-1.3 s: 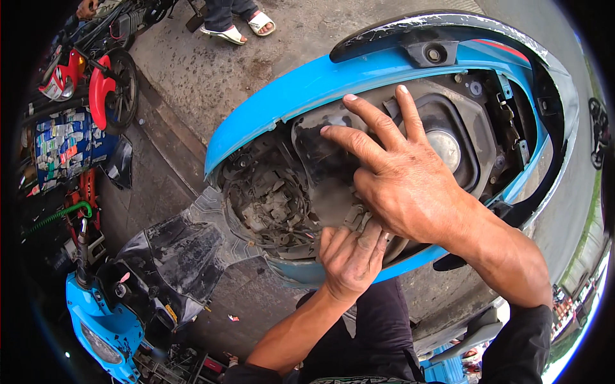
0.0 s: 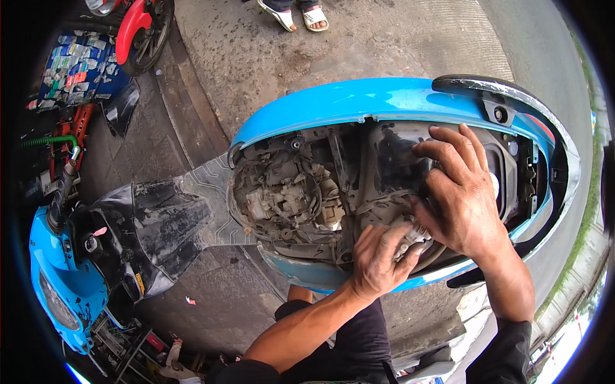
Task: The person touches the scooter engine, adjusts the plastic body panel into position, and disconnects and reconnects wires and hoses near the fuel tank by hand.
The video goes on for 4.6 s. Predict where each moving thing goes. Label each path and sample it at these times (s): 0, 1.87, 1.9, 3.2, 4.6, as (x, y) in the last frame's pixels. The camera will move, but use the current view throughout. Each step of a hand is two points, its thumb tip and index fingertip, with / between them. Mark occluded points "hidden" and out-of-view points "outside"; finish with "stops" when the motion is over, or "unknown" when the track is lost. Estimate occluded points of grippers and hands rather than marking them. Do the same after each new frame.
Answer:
black sleeved cable with white connector: (370, 228) (314, 266) (312, 264) (336, 253) (354, 246)
left hand: (424, 247)/(410, 222) (321, 285)/(320, 263) (326, 287)/(323, 264) (360, 281)/(352, 263) (386, 265)/(377, 257)
right hand: (423, 204)/(433, 188) (424, 99)/(453, 76) (423, 100)/(449, 80) (421, 105)/(440, 94) (425, 108)/(440, 98)

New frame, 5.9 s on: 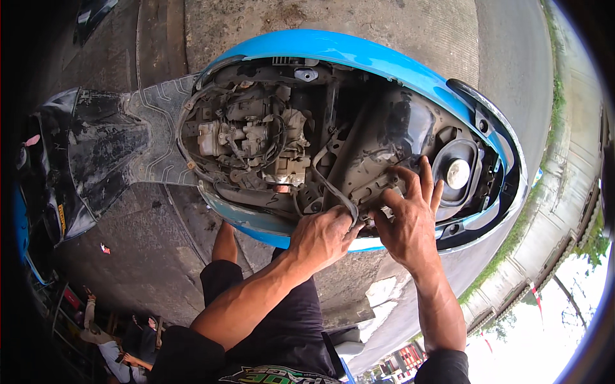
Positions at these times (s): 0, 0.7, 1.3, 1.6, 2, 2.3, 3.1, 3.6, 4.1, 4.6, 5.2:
black sleeved cable with white connector: (332, 190) (318, 204) (324, 198) (324, 197) (322, 197) (315, 205) (303, 204) (310, 203) (304, 205) (306, 203) (310, 200)
left hand: (357, 228)/(353, 216) (350, 233)/(340, 220) (348, 231)/(357, 207) (350, 230)/(355, 207) (354, 233)/(345, 211) (349, 233)/(341, 221) (341, 237)/(332, 229) (350, 235)/(339, 223) (344, 238)/(336, 230) (347, 235)/(338, 226) (352, 234)/(340, 223)
right hand: (379, 215)/(379, 208) (399, 228)/(399, 215) (368, 233)/(372, 220) (367, 230)/(371, 225) (365, 232)/(372, 225) (366, 229)/(373, 226) stops

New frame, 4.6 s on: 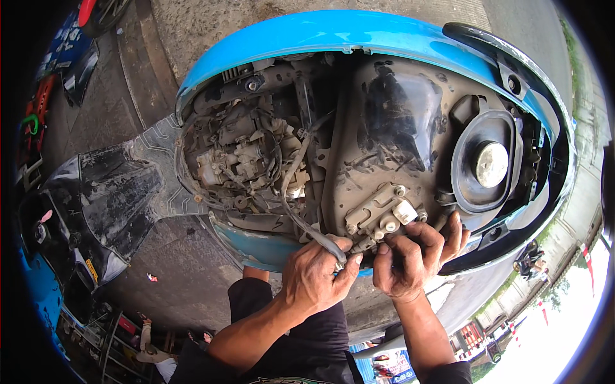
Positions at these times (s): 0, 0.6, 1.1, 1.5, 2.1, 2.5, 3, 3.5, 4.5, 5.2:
black sleeved cable with white connector: (306, 228) (310, 223) (307, 226) (315, 223) (334, 203) (342, 201) (331, 204) (325, 219) (319, 215) (310, 215)
left hand: (359, 258)/(347, 248) (365, 256)/(350, 245) (363, 258)/(346, 245) (368, 255)/(349, 244) (377, 247)/(359, 241) (376, 246)/(363, 241) (369, 249)/(355, 245) (364, 253)/(351, 244) (362, 257)/(351, 253) (350, 249)/(338, 240)
right hand: (387, 245)/(391, 241) (388, 244)/(392, 238) (386, 245)/(391, 241) (403, 254)/(413, 241) (393, 229)/(411, 230) (394, 225)/(407, 227) (389, 229)/(402, 233) (389, 234)/(403, 236) (384, 238)/(399, 235) (475, 237)/(480, 227)

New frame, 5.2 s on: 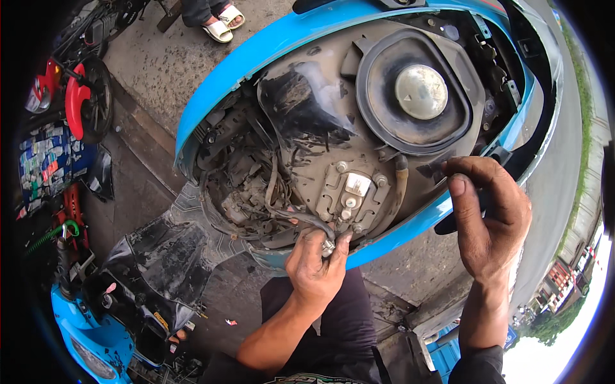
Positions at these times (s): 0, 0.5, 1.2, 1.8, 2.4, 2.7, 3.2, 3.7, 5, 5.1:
black sleeved cable with white connector: (302, 217) (297, 231) (303, 211) (301, 215) (301, 219) (303, 220) (305, 218) (304, 223) (296, 228) (296, 227)
left hand: (352, 236)/(334, 231) (337, 233)/(322, 229) (351, 233)/(337, 226) (339, 227)/(328, 220) (340, 224)/(325, 221) (336, 221)/(319, 225) (332, 226)/(323, 219) (340, 228)/(323, 223) stops
right hand: (455, 180)/(456, 166) (464, 177)/(467, 155) (359, 223)/(360, 211) (344, 210)/(329, 197) (347, 206)/(330, 195) (346, 211)/(328, 202) (344, 213)/(326, 204) (347, 216)/(329, 205) (347, 211)/(334, 207) (348, 212)/(333, 208)

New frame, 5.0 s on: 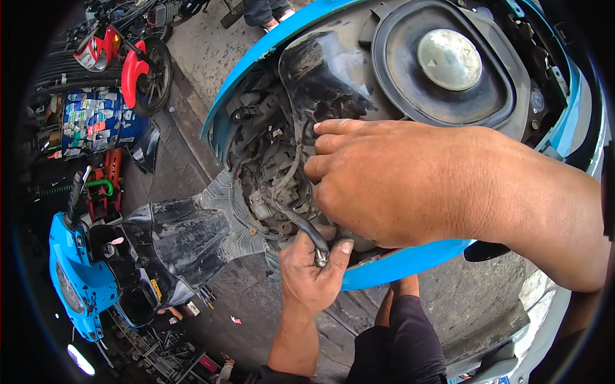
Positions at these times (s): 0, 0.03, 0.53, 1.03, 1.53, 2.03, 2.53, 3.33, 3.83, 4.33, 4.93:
left hand: (350, 237)/(333, 231) (351, 237)/(334, 231) (346, 231)/(332, 222) (339, 228)/(327, 220) (336, 227)/(328, 218) (336, 228)/(333, 213) (340, 227)/(334, 228) (341, 229)/(337, 236) (340, 231)/(337, 236) (342, 228)/(339, 232) (343, 225)/(338, 230)
right hand: (358, 211)/(344, 204) (358, 211)/(344, 204) (358, 220)/(340, 202) (356, 234)/(338, 215) (360, 231)/(344, 213) (354, 207)/(342, 192) (357, 203)/(347, 189) (363, 208)/(357, 195) (364, 212)/(356, 196) (362, 203)/(343, 189) (365, 204)/(358, 188)

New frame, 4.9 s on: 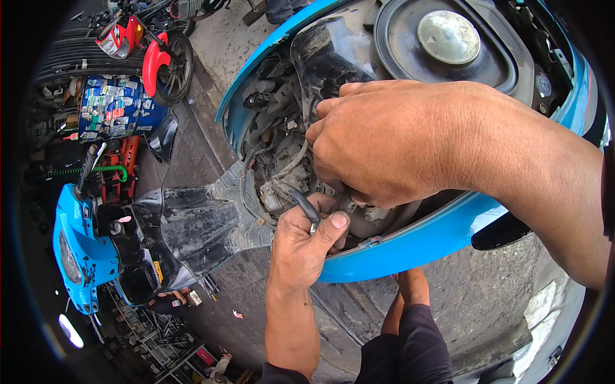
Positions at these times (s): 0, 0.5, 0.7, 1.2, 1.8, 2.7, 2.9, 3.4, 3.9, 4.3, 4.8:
black sleeved cable with white connector: (302, 202) (303, 201) (302, 201) (311, 205) (311, 201) (340, 196) (343, 193) (347, 201) (355, 218) (341, 213) (325, 215)
left hand: (346, 208)/(342, 217) (347, 210)/(343, 217) (348, 213)/(345, 215) (361, 215)/(341, 210) (356, 215)/(337, 206) (394, 240)/(369, 224) (393, 238)/(368, 226) (383, 246)/(371, 240) (392, 264)/(378, 242) (388, 256)/(376, 248) (378, 247)/(365, 238)
right hand: (370, 188)/(364, 172) (371, 188)/(365, 171) (369, 191)/(362, 171) (361, 199)/(358, 180) (354, 198)/(348, 183) (407, 214)/(383, 196) (412, 211)/(384, 196) (416, 213)/(395, 203) (420, 220)/(403, 209) (422, 221)/(399, 209) (384, 202)/(355, 186)

